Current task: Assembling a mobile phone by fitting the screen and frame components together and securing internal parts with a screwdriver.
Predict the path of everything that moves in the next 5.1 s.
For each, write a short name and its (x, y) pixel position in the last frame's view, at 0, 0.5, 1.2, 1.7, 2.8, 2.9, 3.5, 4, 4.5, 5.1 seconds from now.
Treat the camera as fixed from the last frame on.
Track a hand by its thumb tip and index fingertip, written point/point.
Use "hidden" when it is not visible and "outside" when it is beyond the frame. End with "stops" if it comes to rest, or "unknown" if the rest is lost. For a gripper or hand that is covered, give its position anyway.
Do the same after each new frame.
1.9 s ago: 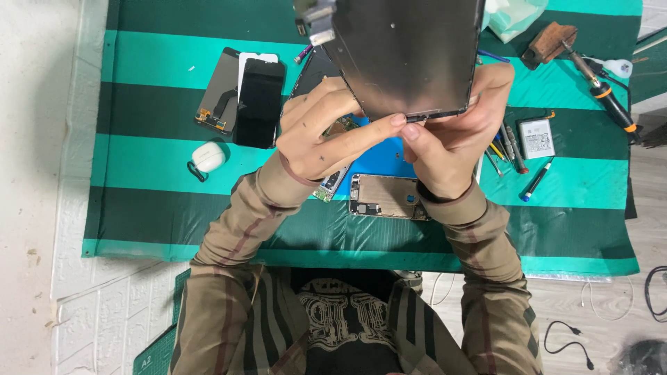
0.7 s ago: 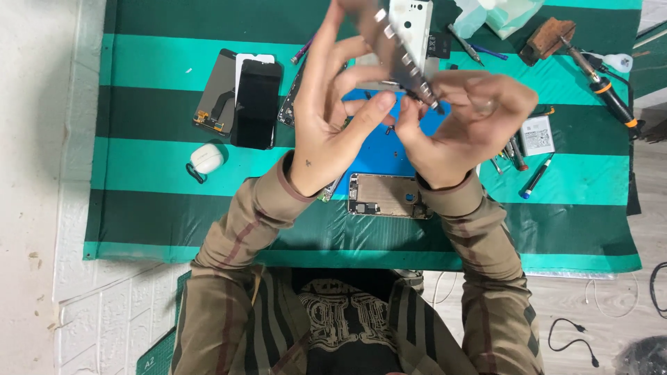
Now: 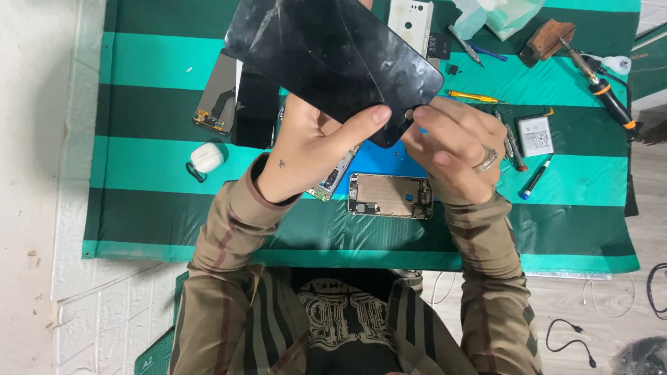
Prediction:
cracked black phone screen assembly: (333, 57) (324, 56) (331, 71) (326, 60) (342, 155) (343, 156) (368, 149) (374, 145) (378, 119) (381, 130)
left hand: (386, 114)/(371, 114) (375, 112)/(329, 136) (385, 114)/(387, 111) (381, 109)/(382, 104) (369, 129)/(387, 127) (380, 130)/(387, 124) (377, 119)/(390, 121) (377, 126)/(388, 125) (350, 75)/(356, 23) (379, 93)/(375, 64)
right hand: (409, 117)/(438, 154) (429, 111)/(481, 125) (406, 101)/(445, 73) (404, 100)/(438, 69) (405, 129)/(459, 111) (405, 128)/(459, 110) (415, 81)/(467, 68) (401, 112)/(409, 89) (412, 87)/(423, 65) (416, 98)/(415, 77)

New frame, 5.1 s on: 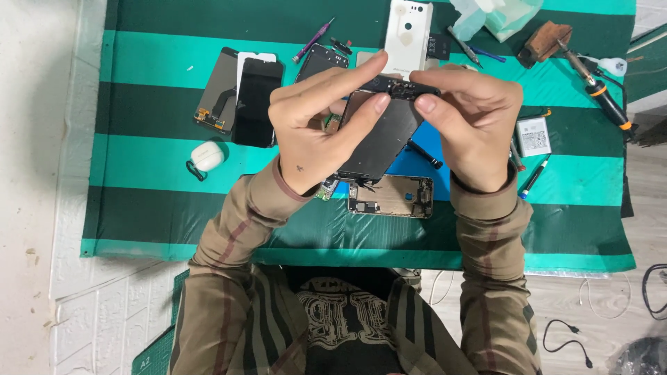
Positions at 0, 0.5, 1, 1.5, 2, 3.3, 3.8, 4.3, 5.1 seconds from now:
cracked black phone screen assembly: (384, 128) (382, 127) (385, 127) (389, 119) (404, 101) (382, 136) (380, 139) (380, 139) (379, 150)
left hand: (382, 91)/(378, 62) (384, 98)/(379, 46) (386, 100)/(384, 67) (385, 105)/(393, 86) (383, 116)/(396, 105) (390, 120)/(407, 99) (389, 122)/(400, 100) (388, 120)/(399, 97) (389, 127)/(402, 101)
right hand: (418, 96)/(417, 76) (422, 92)/(424, 73) (418, 96)/(421, 82) (417, 104)/(419, 87) (433, 129)/(425, 123) (418, 106)/(423, 90) (416, 107)/(420, 92) (413, 105)/(417, 92) (416, 109)/(420, 95)

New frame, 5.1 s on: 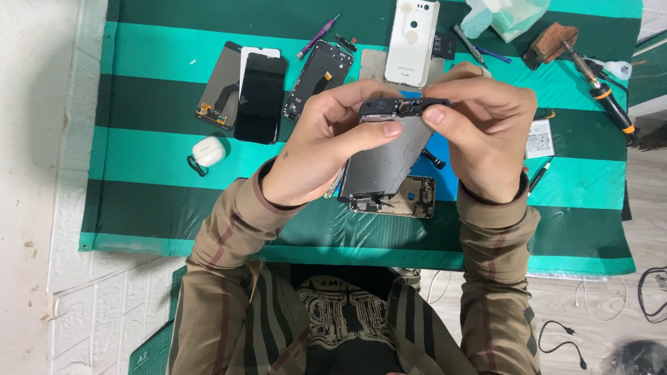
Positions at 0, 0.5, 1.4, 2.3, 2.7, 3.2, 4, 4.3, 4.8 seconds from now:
cracked black phone screen assembly: (387, 148) (385, 153) (399, 147) (400, 129) (395, 154) (431, 96) (459, 89) (459, 91) (446, 88)
left hand: (399, 125)/(412, 99) (396, 133)/(408, 111) (403, 143)/(409, 113) (394, 133)/(400, 116) (383, 139)/(392, 108) (382, 88)/(395, 69) (400, 126)/(405, 110) (397, 128)/(409, 114) (412, 143)/(411, 127)
right hand: (425, 108)/(429, 93) (423, 114)/(425, 100) (441, 118)/(437, 116) (433, 127)/(435, 130) (412, 130)/(433, 111) (392, 124)/(441, 47) (435, 96)/(449, 75) (430, 104)/(443, 78) (419, 138)/(459, 85)

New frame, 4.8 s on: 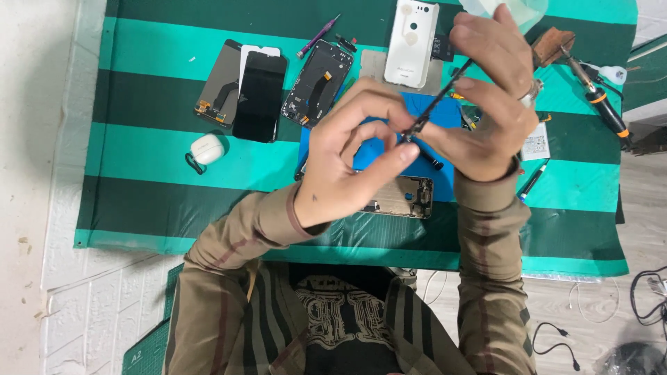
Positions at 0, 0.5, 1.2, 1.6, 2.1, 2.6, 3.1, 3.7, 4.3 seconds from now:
cracked black phone screen assembly: (446, 90) (421, 93) (405, 102) (406, 103) (393, 112) stops
left hand: (413, 143)/(411, 128) (423, 146)/(414, 138) (415, 146)/(403, 143) (418, 146)/(403, 138) (393, 126)/(381, 121) (387, 124)/(377, 116) stops
right hand: (418, 139)/(458, 87) (417, 154)/(458, 98) (414, 137)/(420, 101) (413, 146)/(444, 96) (377, 126)/(432, 100) (367, 127)/(429, 99) (366, 127)/(427, 100) (356, 127)/(427, 97) (366, 128)/(427, 100)

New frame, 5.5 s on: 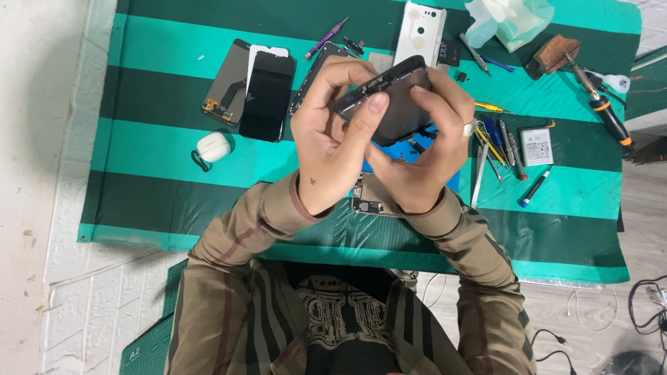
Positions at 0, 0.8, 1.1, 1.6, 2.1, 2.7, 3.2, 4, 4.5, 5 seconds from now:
cracked black phone screen assembly: (391, 106) (398, 125) (397, 125) (397, 127) (399, 128) (401, 131) stops
left hand: (378, 98)/(373, 86) (411, 106)/(407, 93) (410, 108)/(409, 95) (407, 105)/(403, 95) (408, 106)/(405, 94) (409, 109)/(409, 96) (410, 111)/(410, 98) (411, 113)/(410, 102) (409, 115)/(408, 102) (406, 122)/(413, 103)
right hand: (365, 120)/(416, 93) (426, 101)/(429, 90) (424, 102)/(429, 89) (422, 101)/(430, 84) (424, 98)/(434, 86) (426, 103)/(438, 92) (426, 104)/(437, 95) (425, 105)/(435, 96) (424, 108)/(432, 97) (420, 109)/(431, 97)

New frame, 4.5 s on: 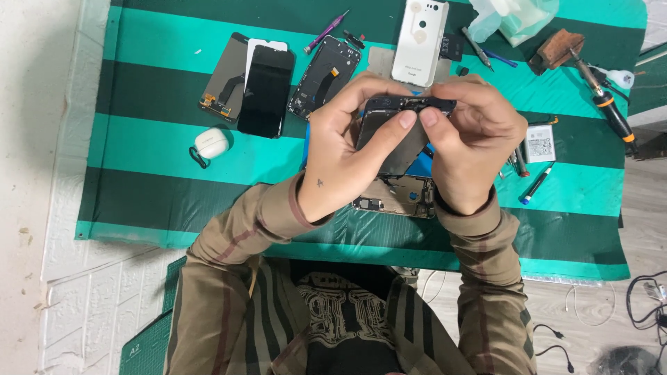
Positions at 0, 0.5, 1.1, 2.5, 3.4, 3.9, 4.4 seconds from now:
left hand: (411, 112)/(410, 99) (408, 119)/(415, 100) (410, 116)/(410, 101) (400, 105)/(401, 89) (418, 122)/(407, 106) (399, 110)/(393, 101) (399, 144)/(385, 125)
right hand: (426, 105)/(435, 93) (421, 106)/(433, 94) (425, 106)/(435, 95) (423, 108)/(437, 83) (427, 108)/(440, 103) (419, 122)/(431, 95) (406, 129)/(415, 122)

